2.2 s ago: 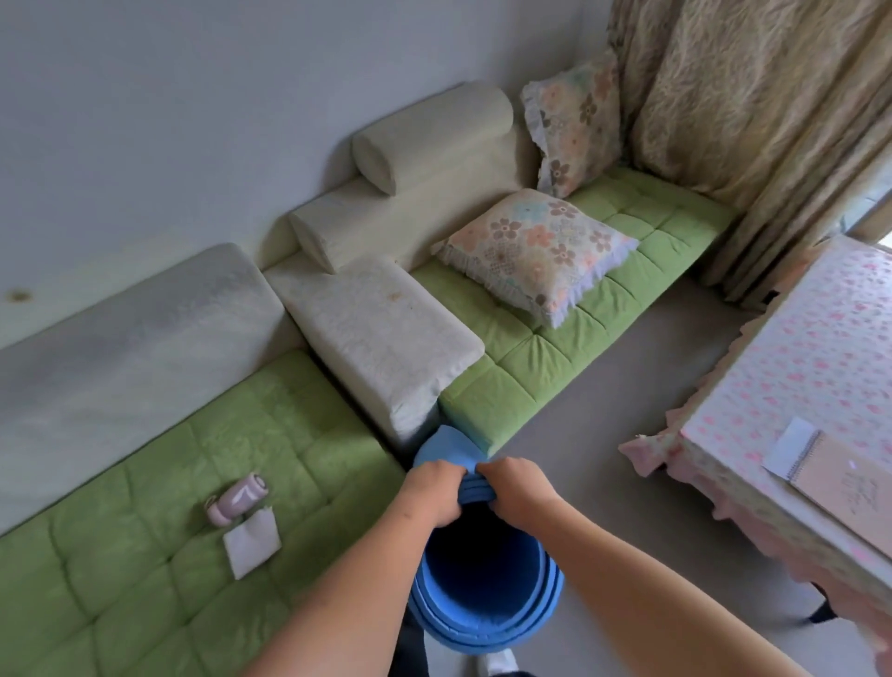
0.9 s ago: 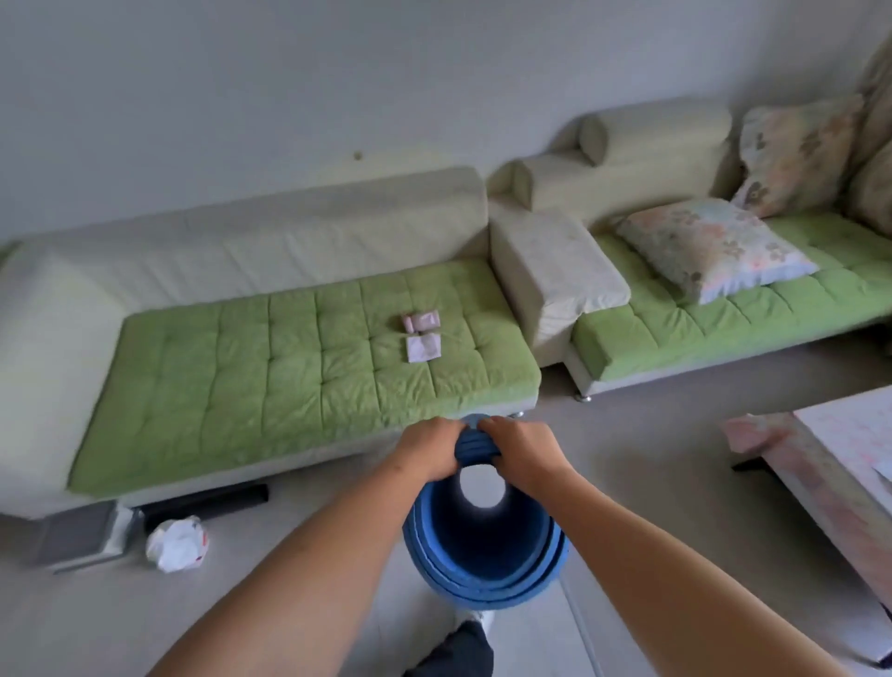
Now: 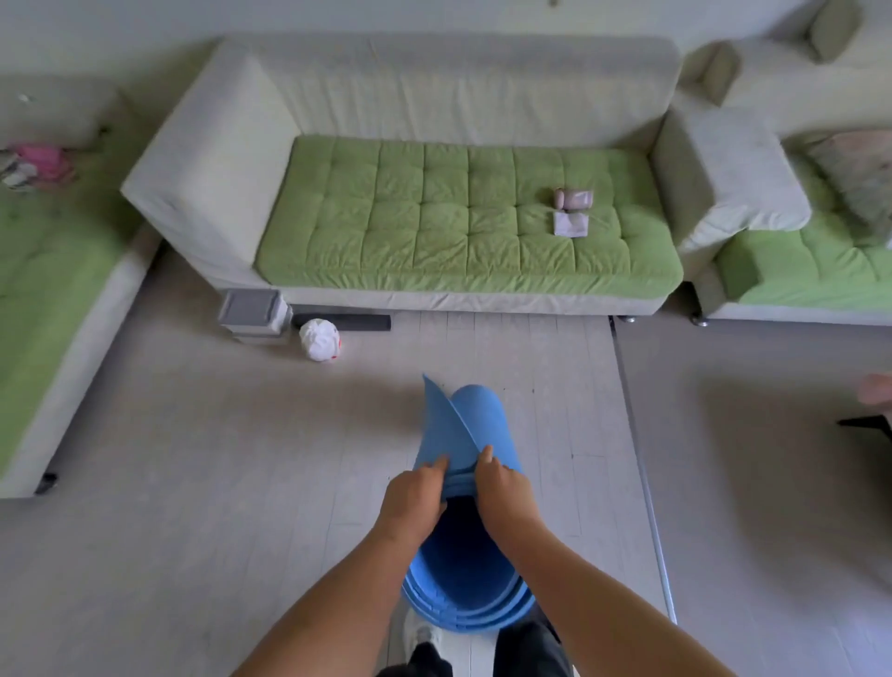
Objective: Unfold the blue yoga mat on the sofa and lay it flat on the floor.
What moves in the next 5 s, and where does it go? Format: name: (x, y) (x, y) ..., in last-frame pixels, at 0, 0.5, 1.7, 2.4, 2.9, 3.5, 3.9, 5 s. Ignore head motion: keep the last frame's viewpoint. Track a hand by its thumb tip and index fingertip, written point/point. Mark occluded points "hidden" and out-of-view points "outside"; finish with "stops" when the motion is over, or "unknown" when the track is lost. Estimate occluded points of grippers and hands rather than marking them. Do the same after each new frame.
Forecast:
blue yoga mat: (468, 516) (346, 523) (184, 554) (274, 555) (327, 554) (339, 561) (328, 577) (273, 566)
left hand: (437, 494)/(444, 452) (301, 497)/(310, 458) (126, 675)/(104, 632) outside (326, 644)/(317, 626) (303, 671)/(299, 650) (250, 676)/(221, 668) (151, 598)/(147, 603)
right hand: (493, 481)/(492, 441) (353, 483)/(343, 468) outside/(167, 654) (287, 623)/(326, 605) (381, 620)/(413, 609) (363, 659)/(383, 634) outside/(270, 657) (195, 660)/(180, 642)

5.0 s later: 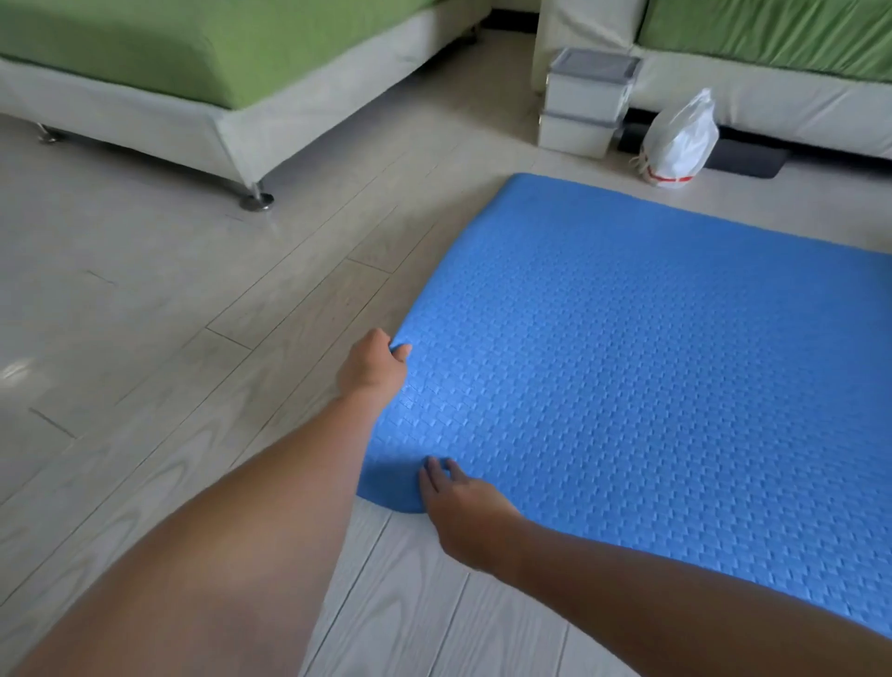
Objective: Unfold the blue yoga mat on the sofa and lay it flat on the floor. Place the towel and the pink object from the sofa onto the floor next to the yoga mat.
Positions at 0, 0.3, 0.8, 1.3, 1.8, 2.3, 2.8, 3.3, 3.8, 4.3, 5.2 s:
blue yoga mat: (662, 384) (605, 383) (727, 405) (727, 405) outside outside (692, 441) stops
left hand: (402, 345)/(384, 356) (334, 368)/(322, 357) (538, 448)/(532, 391) outside outside outside outside unknown
right hand: (449, 504)/(424, 456) (374, 508)/(357, 468) (559, 518)/(557, 472) outside outside outside outside unknown

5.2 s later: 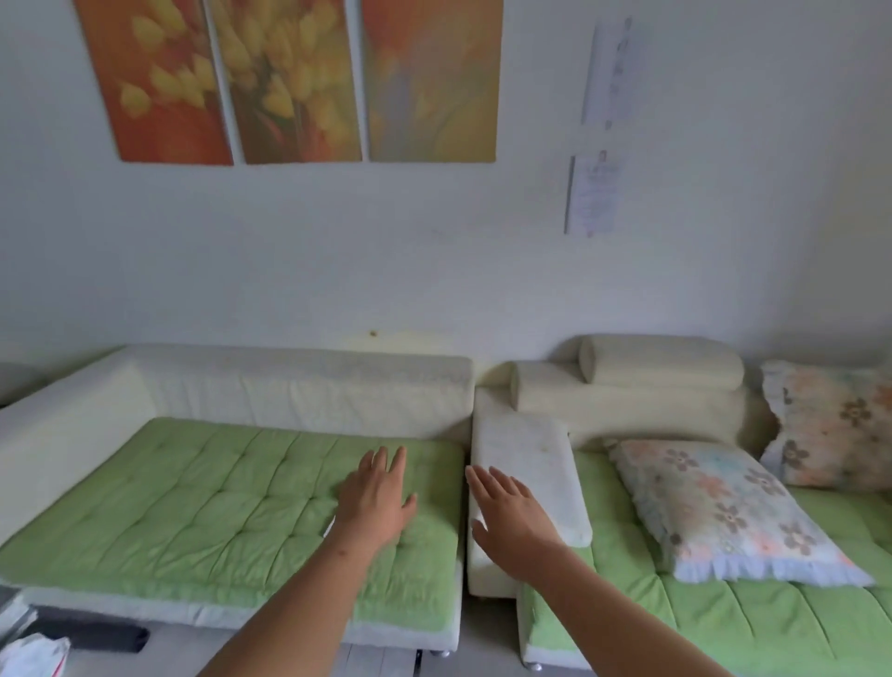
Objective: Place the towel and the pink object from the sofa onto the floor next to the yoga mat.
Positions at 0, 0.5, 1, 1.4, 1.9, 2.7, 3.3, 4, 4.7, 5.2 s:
folded white towel: (329, 528) (329, 528) (329, 528) (329, 528) (329, 528) (347, 520) (379, 545) outside outside outside
left hand: (416, 486)/(399, 439) (380, 402)/(365, 374) (341, 380)/(328, 358) (314, 392)/(304, 377) (306, 430)/(306, 423) (334, 518)/(330, 521) (369, 537)/(373, 540) outside (361, 661)/(370, 651) (374, 523)/(388, 511)
right hand: (473, 514)/(470, 459) (418, 396)/(411, 364) (394, 380)/(389, 360) (371, 402)/(369, 387) (355, 461)/(365, 458) (354, 522)/(361, 527) (380, 554)/(379, 551) outside outside (388, 547)/(406, 539)

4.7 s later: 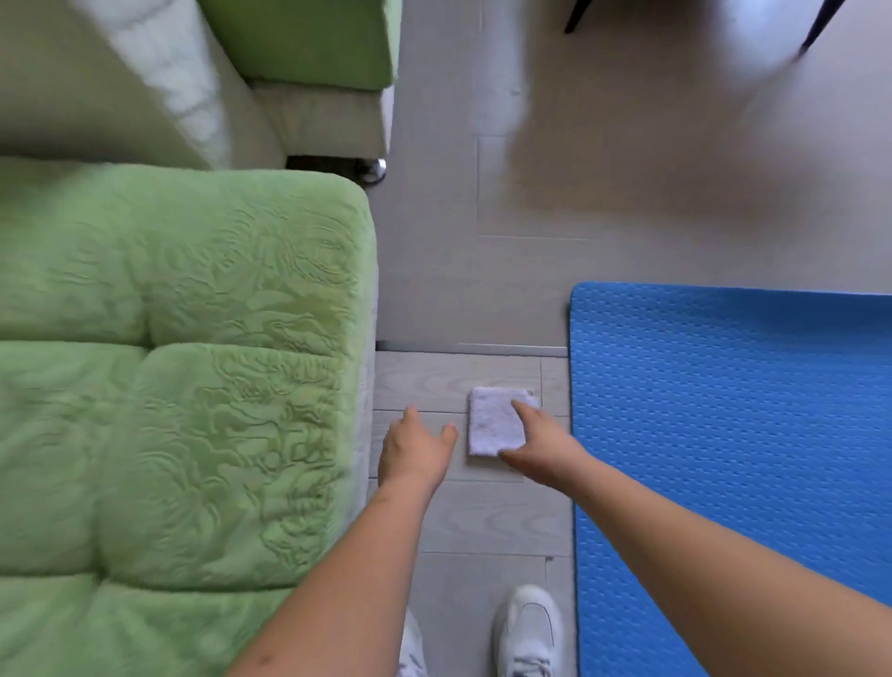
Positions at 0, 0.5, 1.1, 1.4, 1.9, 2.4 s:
small pink bottle: outside outside outside outside (473, 384) (506, 504)
left hand: (447, 423)/(415, 412) (23, 434)/outside outside outside (488, 426)/(419, 343) (520, 527)/(488, 466)
right hand: (505, 451)/(515, 405) (169, 340)/(136, 261) outside outside/(55, 288) (495, 343)/(495, 373) (510, 484)/(487, 500)

